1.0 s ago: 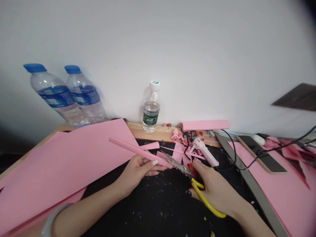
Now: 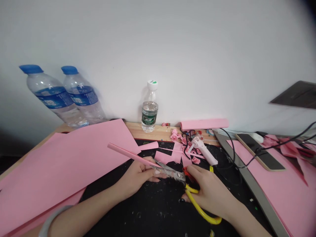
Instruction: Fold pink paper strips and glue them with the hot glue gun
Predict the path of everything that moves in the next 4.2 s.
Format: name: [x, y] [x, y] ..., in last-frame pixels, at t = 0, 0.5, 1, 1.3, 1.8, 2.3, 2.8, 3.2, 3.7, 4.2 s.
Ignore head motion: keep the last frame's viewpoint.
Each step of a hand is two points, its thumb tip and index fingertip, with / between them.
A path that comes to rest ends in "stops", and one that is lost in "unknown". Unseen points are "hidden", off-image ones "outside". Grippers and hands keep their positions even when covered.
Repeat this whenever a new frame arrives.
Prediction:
folded pink paper strip: [137, 157] [138, 156] [147, 153] [146, 153] [147, 157] [143, 156] [144, 157] [149, 157] [150, 159] [149, 160]
left hand: [162, 170]/[160, 169] [162, 169]/[161, 170] [158, 160]/[157, 161] [157, 159]/[157, 161] [161, 166]/[163, 168] [161, 165]/[162, 167] [161, 167]/[162, 170] [160, 164]/[160, 165] [160, 166]/[161, 168] [161, 167]/[161, 169]
right hand: [186, 194]/[189, 182] [182, 194]/[190, 185] [183, 191]/[195, 188] [185, 194]/[188, 181] [183, 194]/[187, 183] [183, 195]/[186, 181] [181, 198]/[189, 184] [187, 192]/[189, 180] [183, 198]/[190, 186] [181, 197]/[189, 187]

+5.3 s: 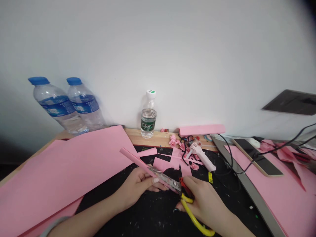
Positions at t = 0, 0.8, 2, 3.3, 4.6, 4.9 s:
scissors with red and yellow handles: [184, 192] [193, 180] [183, 193] [188, 184] [184, 191] [185, 191]
folded pink paper strip: [146, 169] [155, 172] [160, 186] [158, 175] stops
left hand: [162, 178]/[163, 182] [161, 175]/[161, 179] [168, 192]/[167, 195] [158, 172]/[158, 177] [158, 173]/[159, 179] [156, 171]/[158, 175]
right hand: [178, 206]/[188, 196] [185, 185]/[194, 183] [173, 208]/[176, 197] [187, 191]/[190, 188] [184, 200]/[189, 196] [185, 200]/[190, 195]

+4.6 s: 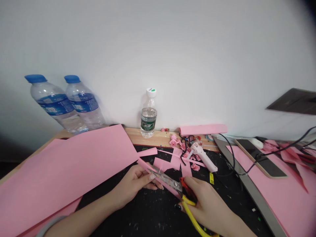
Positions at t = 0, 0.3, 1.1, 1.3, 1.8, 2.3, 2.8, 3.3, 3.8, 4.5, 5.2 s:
folded pink paper strip: [159, 179] [159, 178] [158, 177] [159, 178] [159, 177] [161, 183] [161, 182] [161, 183] [161, 182] [162, 184] [164, 187]
left hand: [158, 174]/[159, 180] [156, 171]/[158, 176] [156, 172]/[157, 175] [156, 172]/[156, 175] [155, 171]/[156, 175] [160, 177]/[162, 183] [159, 176]/[159, 179] [159, 176]/[162, 182] [159, 176]/[160, 181] [160, 177]/[162, 183] [162, 181]/[166, 186]
right hand: [184, 202]/[189, 197] [185, 201]/[191, 197] [185, 201]/[191, 196] [184, 203]/[191, 198] [181, 202]/[189, 198] [184, 209]/[186, 197] [182, 206]/[186, 195] [181, 207]/[186, 197] stops

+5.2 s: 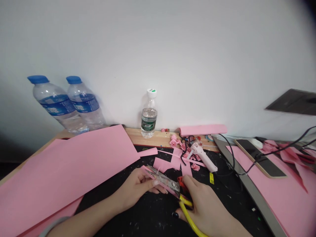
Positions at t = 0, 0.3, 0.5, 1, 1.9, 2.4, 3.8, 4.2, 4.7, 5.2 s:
scissors with red and yellow handles: [182, 192] [181, 193] [181, 193] [181, 193] [192, 170] [182, 168] stops
folded pink paper strip: [164, 186] [164, 188] [164, 189] [164, 190] [171, 201] [169, 193] [156, 177] [158, 193] [161, 201] [156, 180]
left hand: [162, 180]/[166, 185] [163, 181]/[168, 187] [163, 183]/[168, 187] [163, 183]/[169, 188] [162, 180]/[161, 185] [157, 172]/[158, 175] [159, 174]/[160, 176] [158, 175]/[158, 187] [161, 179]/[165, 191] [155, 171]/[163, 174]
right hand: [181, 209]/[185, 194] [178, 209]/[185, 196] [176, 208]/[184, 196] [176, 207]/[184, 196] [188, 176]/[193, 175] [192, 173]/[188, 163] [219, 169]/[208, 154] [234, 162]/[194, 154] [208, 173]/[181, 167] [180, 185]/[189, 198]

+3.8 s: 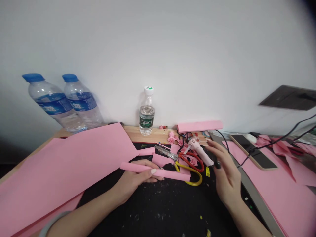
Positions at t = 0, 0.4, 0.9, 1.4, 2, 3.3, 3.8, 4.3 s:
folded pink paper strip: [155, 172] [157, 186] [159, 193] [155, 174] [166, 170] [203, 145] [212, 141] [212, 141]
large pink paper sheet: [64, 173] [64, 173] [64, 173] [64, 173] [64, 173] hidden hidden [125, 182]
left hand: [157, 168]/[158, 170] [157, 169]/[157, 180] [160, 173]/[163, 184] [154, 166]/[161, 168] [152, 163]/[156, 166] unknown
right hand: [214, 162]/[204, 148] [228, 155]/[191, 149] [203, 166]/[179, 162] [178, 178]/[186, 190] [189, 168]/[199, 179] [219, 150]/[227, 161] [236, 144]/[238, 133] [171, 158]/[173, 163]

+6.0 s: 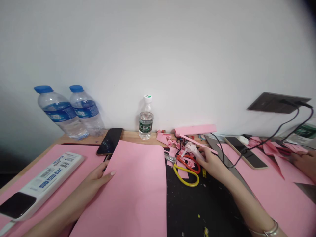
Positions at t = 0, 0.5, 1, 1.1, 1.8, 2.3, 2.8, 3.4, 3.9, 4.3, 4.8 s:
scissors with red and yellow handles: [178, 164] [178, 164] [178, 164] [178, 164] [176, 168] [173, 173] stops
large pink paper sheet: [129, 188] [123, 186] [121, 186] [126, 186] [130, 186] [128, 185] stops
pale pink hot glue gun: [196, 152] [201, 146] [203, 146] [202, 146] [206, 149] [206, 149] [206, 149] [206, 149] [206, 149] hidden hidden
left hand: [121, 170]/[120, 158] [110, 169]/[110, 156] [113, 173]/[117, 164] [115, 171]/[116, 161] [114, 170]/[112, 160] [113, 167]/[115, 157] [113, 168]/[112, 159] [115, 168]/[114, 159] stops
right hand: [195, 155]/[195, 151] [206, 152]/[203, 143] [208, 148]/[208, 143] [204, 150]/[205, 147] [195, 179]/[201, 175] [194, 166]/[192, 164] [185, 142]/[184, 140] [194, 151]/[188, 146] [199, 155]/[194, 154] [193, 154]/[187, 149] [197, 153]/[192, 152]

